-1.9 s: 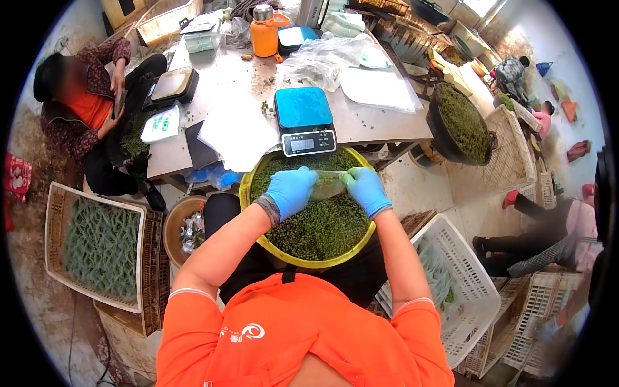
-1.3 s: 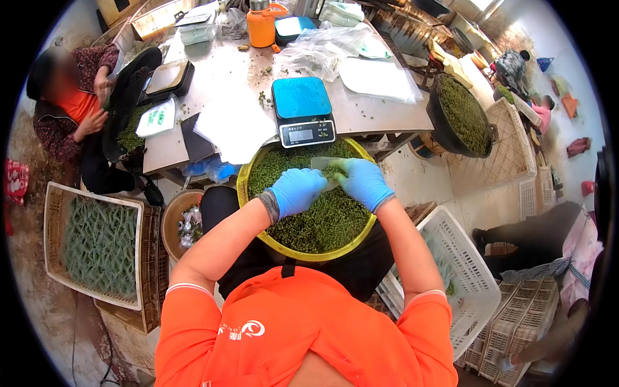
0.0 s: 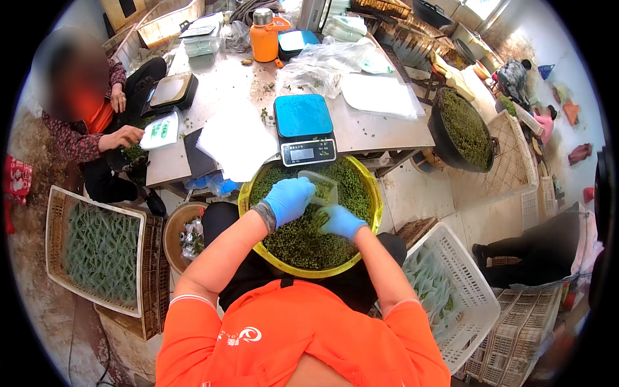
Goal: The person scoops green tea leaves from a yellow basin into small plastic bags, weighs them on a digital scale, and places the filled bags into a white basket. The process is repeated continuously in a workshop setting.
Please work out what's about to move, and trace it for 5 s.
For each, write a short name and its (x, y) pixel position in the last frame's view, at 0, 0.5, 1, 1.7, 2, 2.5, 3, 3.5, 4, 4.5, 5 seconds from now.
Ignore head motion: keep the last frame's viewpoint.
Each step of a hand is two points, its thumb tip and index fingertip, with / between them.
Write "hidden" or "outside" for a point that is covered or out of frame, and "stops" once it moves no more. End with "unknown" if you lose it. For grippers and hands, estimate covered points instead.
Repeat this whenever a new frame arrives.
small clear plastic bag: (321, 189) (330, 197) (328, 190) (333, 191) (335, 194) (323, 205) (315, 106) (310, 115) stops
left hand: (307, 196)/(305, 196) (321, 202)/(320, 195) (319, 202)/(317, 199) (321, 207)/(319, 205) (325, 211)/(325, 207) (298, 216)/(299, 194) (295, 210)/(296, 193) (310, 223)/(313, 203) (306, 229)/(307, 204) (303, 221)/(310, 210) (304, 133)/(302, 129)
right hand: (319, 230)/(316, 218) (336, 195)/(336, 166) (331, 189)/(334, 157) (347, 197)/(328, 180) (334, 216)/(337, 212) (324, 213)/(320, 206) (314, 130)/(312, 112) (327, 220)/(328, 215) (317, 222)/(321, 215) (325, 204)/(325, 191) (307, 137)/(318, 128)

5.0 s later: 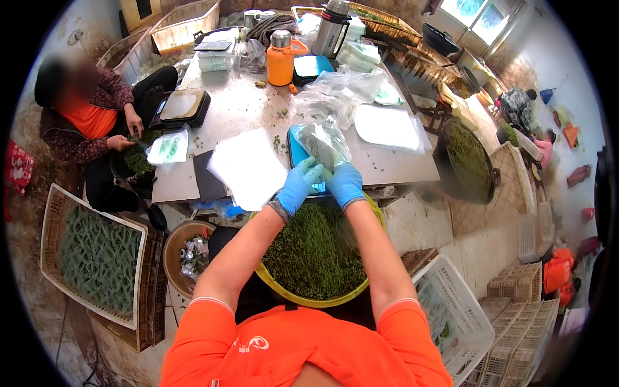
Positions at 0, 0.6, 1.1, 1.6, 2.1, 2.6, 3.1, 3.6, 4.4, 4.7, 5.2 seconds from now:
left hand: (319, 166)/(316, 160) (314, 214)/(307, 186) (314, 246)/(308, 240) (295, 240)/(289, 235) (294, 243)/(288, 237) (309, 256)/(309, 247) (298, 246)/(293, 245) stops
right hand: (321, 168)/(331, 160) (334, 201)/(338, 194) (326, 239)/(327, 232) (342, 228)/(343, 223) (338, 181)/(331, 158) (314, 260)/(314, 245) (344, 175)/(347, 167) (350, 192)/(354, 172) (333, 196)/(357, 183) (330, 192)/(350, 187) (337, 170)/(345, 167)

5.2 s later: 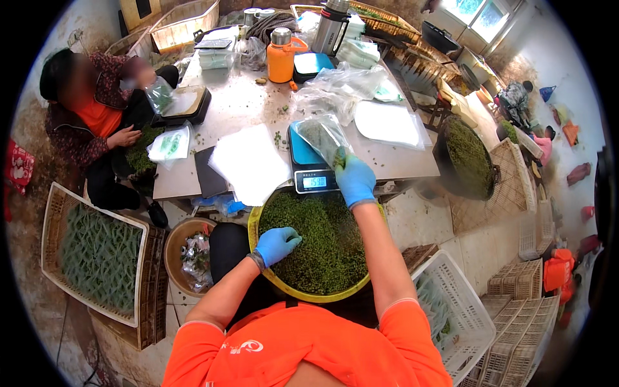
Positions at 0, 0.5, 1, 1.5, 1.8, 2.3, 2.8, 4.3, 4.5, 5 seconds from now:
small clear plastic bag: (324, 139) (325, 139) (324, 140) (325, 137) (328, 140) (326, 143) (326, 143) (330, 223) (333, 228) (339, 234)
left hand: (300, 240)/(296, 240) (322, 248)/(329, 235) (315, 223)/(318, 216) (326, 156)/(340, 143) (325, 161)/(331, 156) (316, 238)/(324, 216) (309, 243)/(304, 245) (330, 250)/(327, 226) (329, 250)/(324, 217) (351, 248)/(348, 219)
right hand: (338, 165)/(346, 163) (332, 161)/(339, 158) (343, 187)/(345, 180) (325, 158)/(335, 154) (326, 174)/(329, 175) (321, 241)/(326, 240) (321, 240)/(327, 241) (339, 264)/(338, 240) (344, 259)/(342, 232) (340, 275)/(333, 256)

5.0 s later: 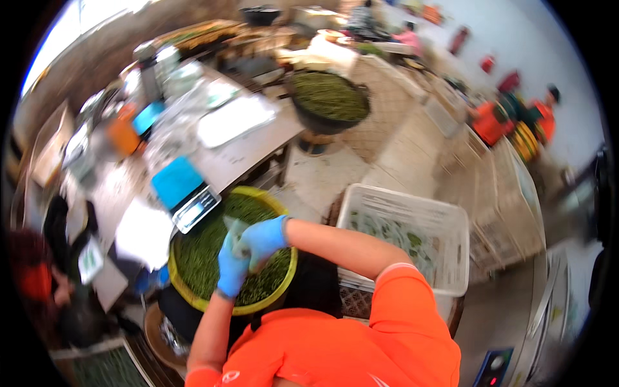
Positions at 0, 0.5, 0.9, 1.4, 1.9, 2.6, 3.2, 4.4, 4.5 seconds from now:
small clear plastic bag: (239, 240) (253, 231) (281, 245) (443, 228) hidden hidden hidden hidden hidden
small clear plastic bag: hidden hidden hidden hidden hidden (167, 230) (236, 221) (233, 250) (229, 252)
left hand: (255, 244)/(237, 223) (267, 255)/(254, 221) (284, 262)/(279, 234) (255, 259)/(254, 242) (220, 244)/(215, 231) (166, 234)/(164, 237) (226, 249)/(222, 252) (230, 269)/(216, 242) (228, 270)/(214, 244)
right hand: (257, 272)/(245, 261) (274, 237)/(269, 231) (287, 235)/(281, 229) (443, 224)/(445, 225) (424, 254)/(424, 248) (228, 249)/(227, 243) (232, 253)/(244, 249) (239, 256)/(235, 245) (239, 256)/(236, 245)

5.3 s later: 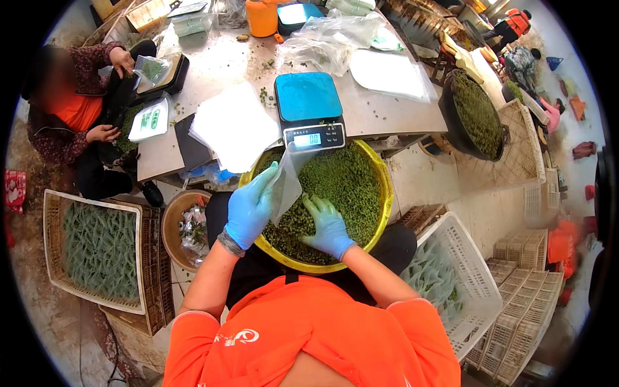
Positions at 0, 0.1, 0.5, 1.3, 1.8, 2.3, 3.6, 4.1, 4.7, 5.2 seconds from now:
small clear plastic bag: (284, 186) (290, 186) (299, 182) (324, 178) (330, 185) (328, 186) (330, 153) (336, 164) (324, 166) (318, 174)
left hand: (266, 190)/(274, 168) (269, 188)/(278, 166) (283, 178)/(288, 166) (319, 167)/(319, 179) (320, 176)/(319, 188) (311, 176)/(307, 179) (308, 170)/(311, 165) (315, 172)/(317, 169) (299, 180)/(305, 177) (295, 190)/(301, 188)
right hand: (302, 232)/(307, 194) (303, 222)/(307, 184) (316, 204)/(316, 190) (335, 171)/(339, 147) (335, 179)/(339, 147) (345, 177)/(347, 176) (340, 221)/(335, 196) (329, 228)/(322, 206) (319, 217)/(320, 193) (319, 219)/(319, 204)

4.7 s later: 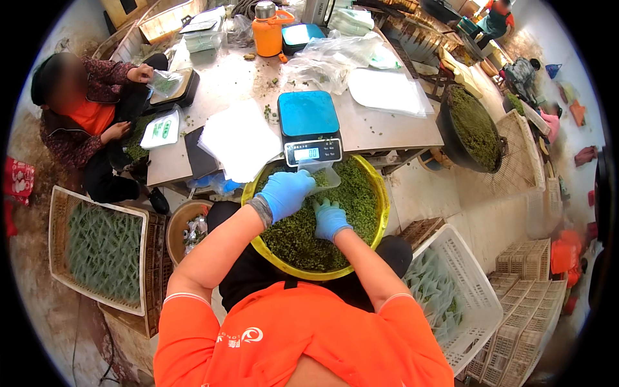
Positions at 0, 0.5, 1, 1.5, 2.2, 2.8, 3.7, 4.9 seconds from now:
small clear plastic bag: (322, 179) (316, 186) (322, 187) (319, 185) (323, 194) (340, 149) (313, 118) (317, 122)
left hand: (298, 191)/(303, 188) (294, 200)/(300, 199) (301, 202)/(308, 200) (305, 201)/(310, 199) (306, 206)/(308, 206) (308, 158)/(315, 153) (305, 222)/(310, 199) (308, 142)/(321, 143)
right hand: (318, 229)/(319, 206) (318, 230)/(319, 216) (337, 202)/(323, 183) (322, 196)/(316, 167) (328, 216)/(320, 195) (354, 134)/(353, 129) (317, 212)/(321, 207) (320, 170)/(319, 162)

